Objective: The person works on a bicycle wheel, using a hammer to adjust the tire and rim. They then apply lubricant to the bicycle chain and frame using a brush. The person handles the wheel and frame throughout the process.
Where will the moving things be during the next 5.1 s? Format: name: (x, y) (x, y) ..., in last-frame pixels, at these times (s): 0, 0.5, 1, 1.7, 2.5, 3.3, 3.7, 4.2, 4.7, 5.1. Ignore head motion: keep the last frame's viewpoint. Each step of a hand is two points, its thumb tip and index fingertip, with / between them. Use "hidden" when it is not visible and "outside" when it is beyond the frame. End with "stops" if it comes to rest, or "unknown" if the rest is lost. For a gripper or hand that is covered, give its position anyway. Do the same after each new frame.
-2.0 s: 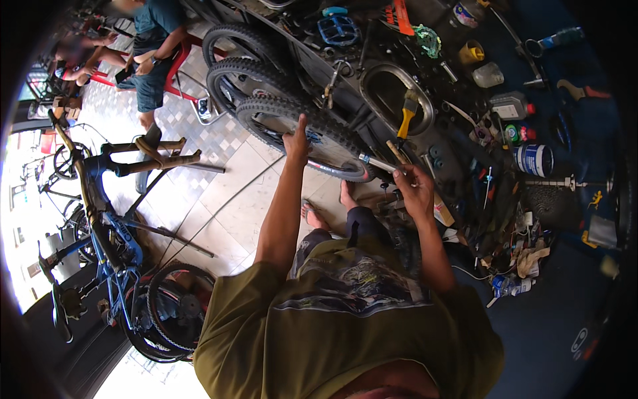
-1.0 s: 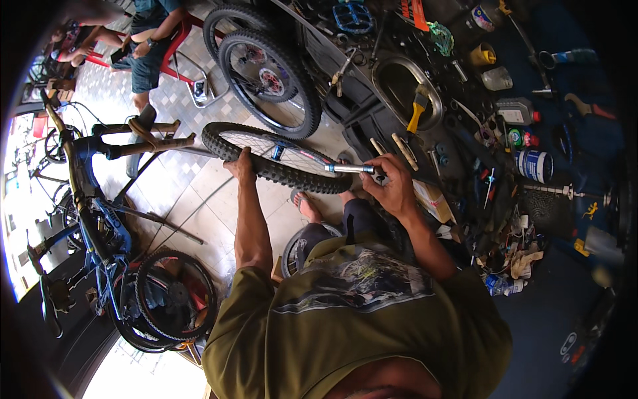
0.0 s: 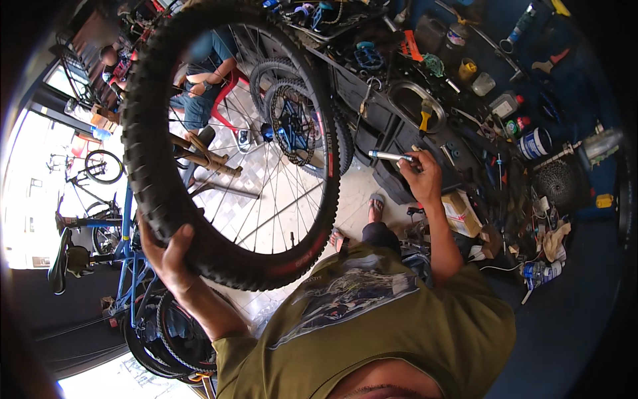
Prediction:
knobby bicycle wheel with blue hub and red tire markings: (244, 140) (242, 106) (244, 92) (256, 170) (324, 236) (337, 249) stops
silver hub axle with blue band: (392, 157) (404, 138) (362, 93) (480, 107) (330, 204) (337, 242) hidden hidden hidden hidden
left hand: (185, 227)/(155, 192) (137, 209)/(113, 153) (119, 176)/(100, 127) (213, 237)/(175, 175) (372, 266)/(375, 250) (391, 260)/(391, 244) stops
right hand: (401, 162)/(407, 157) (416, 145)/(421, 142) (378, 103)/(383, 94) (491, 122)/(495, 118) (333, 200)/(333, 196) (339, 240)/(339, 238) stops

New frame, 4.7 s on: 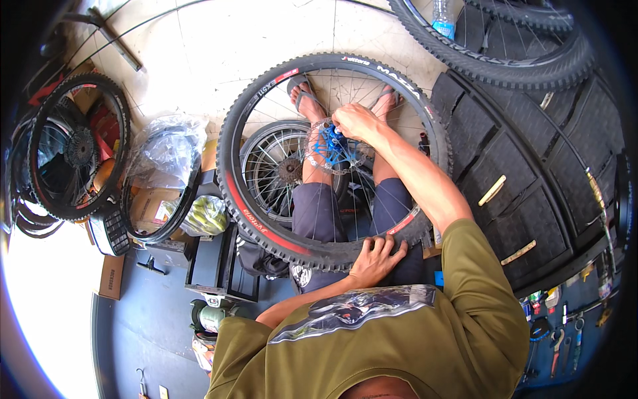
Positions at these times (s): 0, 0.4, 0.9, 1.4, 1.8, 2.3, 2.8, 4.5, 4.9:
knobby bicycle wheel with blue hub and red tire markings: (334, 157) (333, 157) (335, 158) (334, 157) (334, 153) (334, 155) (360, 163) (488, 319) (492, 378)
silver hub axle with blue band: hidden hidden hidden hidden (342, 124) (338, 127) (430, 146) hidden hidden
left hand: (388, 255)/(405, 241) (389, 256)/(405, 241) (391, 255)/(406, 241) (391, 256)/(406, 242) (392, 253)/(407, 240) (394, 254)/(407, 240) (375, 240)/(395, 196) (217, 166)/(243, 175) (154, 168)/(227, 129)
right hand: (340, 126)/(340, 124) (341, 125)/(340, 123) (342, 125)/(340, 126) (340, 128)/(339, 128) (337, 123)/(342, 111) (330, 131)/(335, 123) (419, 156)/(425, 124) (548, 275)/(550, 273) (552, 244)/(554, 244)

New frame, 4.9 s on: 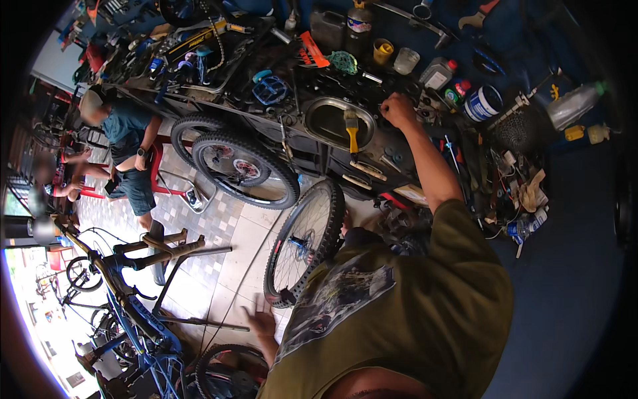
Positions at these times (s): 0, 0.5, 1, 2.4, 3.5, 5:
small round hub end cap: hidden (385, 98) (334, 182) (293, 219) (293, 214) (294, 214)
left hand: (239, 305)/(254, 293) (240, 240)/(243, 233) (330, 198)/(333, 184) (289, 219)/(290, 216) (294, 219)/(293, 215) (294, 220)/(295, 219)
right hand: (385, 111)/(385, 107) (395, 99)/(388, 99) (346, 175)/(334, 178) (432, 115)/(426, 111) (437, 74)/(435, 65) (449, 76)/(447, 69)

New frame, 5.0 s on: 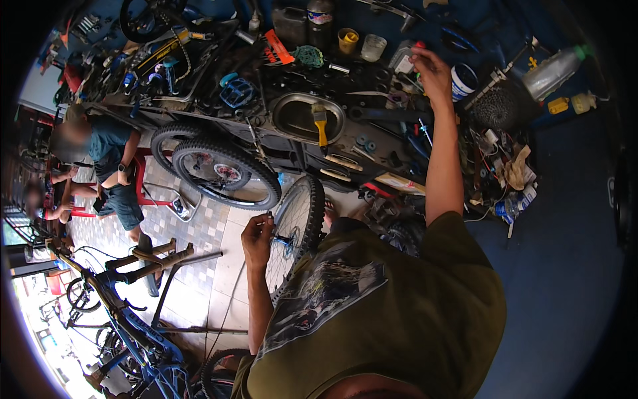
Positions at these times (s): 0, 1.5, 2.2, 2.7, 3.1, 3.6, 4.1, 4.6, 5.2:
small round hub end cap: (269, 214) (272, 219) (271, 217) (240, 256) (277, 252) (287, 252) stops
small round hub end cap: hidden hidden (392, 85) (287, 195) (293, 250) (302, 245) (301, 243) (300, 243) (286, 237)
left hand: (269, 220)/(270, 219) (271, 222)/(271, 221) (272, 220)/(272, 219) (246, 248)/(245, 249) (279, 252)/(278, 252) (289, 253)/(287, 248) stops
right hand: (414, 57)/(411, 51) (408, 76)/(411, 76) (396, 80)/(392, 74) (294, 192)/(282, 188) (296, 253)/(294, 250) (303, 246)/(302, 242) (303, 244)/(302, 240) (302, 244)/(300, 240) (289, 238)/(285, 235)

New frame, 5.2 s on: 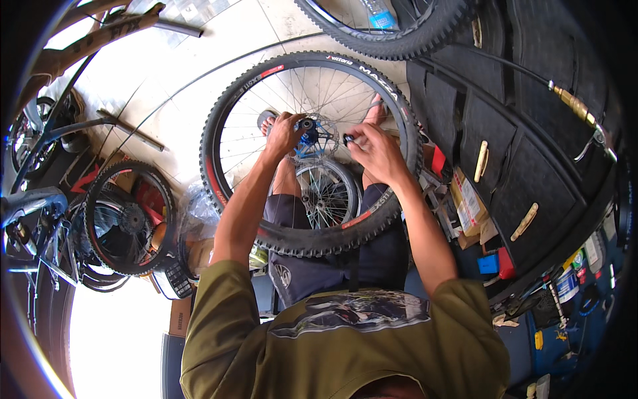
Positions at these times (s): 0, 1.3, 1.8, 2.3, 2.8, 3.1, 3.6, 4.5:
small round hub end cap: (306, 124) (275, 174) hidden hidden hidden hidden hidden hidden
small round hub end cap: (349, 139) (305, 121) hidden hidden hidden hidden hidden hidden
hammer with dark handle: hidden hidden hidden hidden hidden hidden (518, 278) (517, 322)
left hand: (302, 127)/(302, 117) (284, 169)/(282, 164) (281, 184)/(278, 175) (306, 161)/(303, 141) (283, 177)/(278, 163) (269, 176)/(264, 162) (279, 172)/(273, 157) (275, 164)/(269, 150)
right hand: (352, 146)/(351, 133) (307, 125)/(307, 120) (357, 163)/(366, 138) (508, 284)/(512, 279) (515, 295)/(522, 299) (527, 308)/(525, 316) (519, 271)/(517, 274) (509, 314)/(508, 323)

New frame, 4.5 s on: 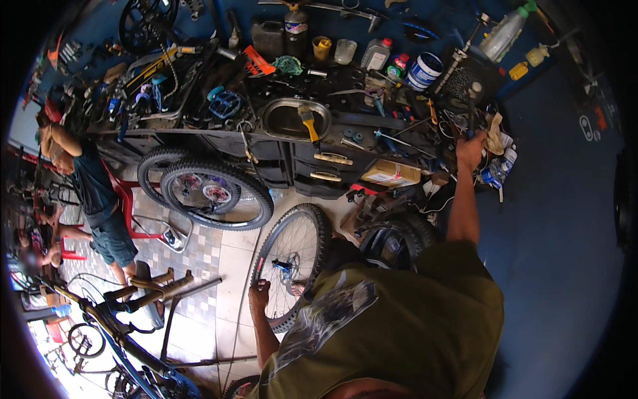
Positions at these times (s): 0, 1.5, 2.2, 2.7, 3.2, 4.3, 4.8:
knobby bicycle wheel with blue hub and red tire markings: (287, 267) (299, 272) (299, 273) (284, 288) (248, 289) (284, 262) (294, 263)
hammer with dark handle: (472, 120) (249, 251) (283, 260) (279, 216) (292, 217) (431, 130) hidden
left hand: (268, 282)/(264, 282) (349, 291)/(328, 286) (347, 291)/(328, 287) (303, 321)/(291, 315) (243, 313)/(221, 313) (262, 290)/(272, 292) (278, 309)/(289, 312)
right hand: (459, 135)/(475, 131) (254, 255)/(256, 249) (284, 261)/(286, 256) (273, 220)/(276, 218) (287, 219)/(290, 218) (433, 139)/(435, 121) (376, 88)/(372, 81)

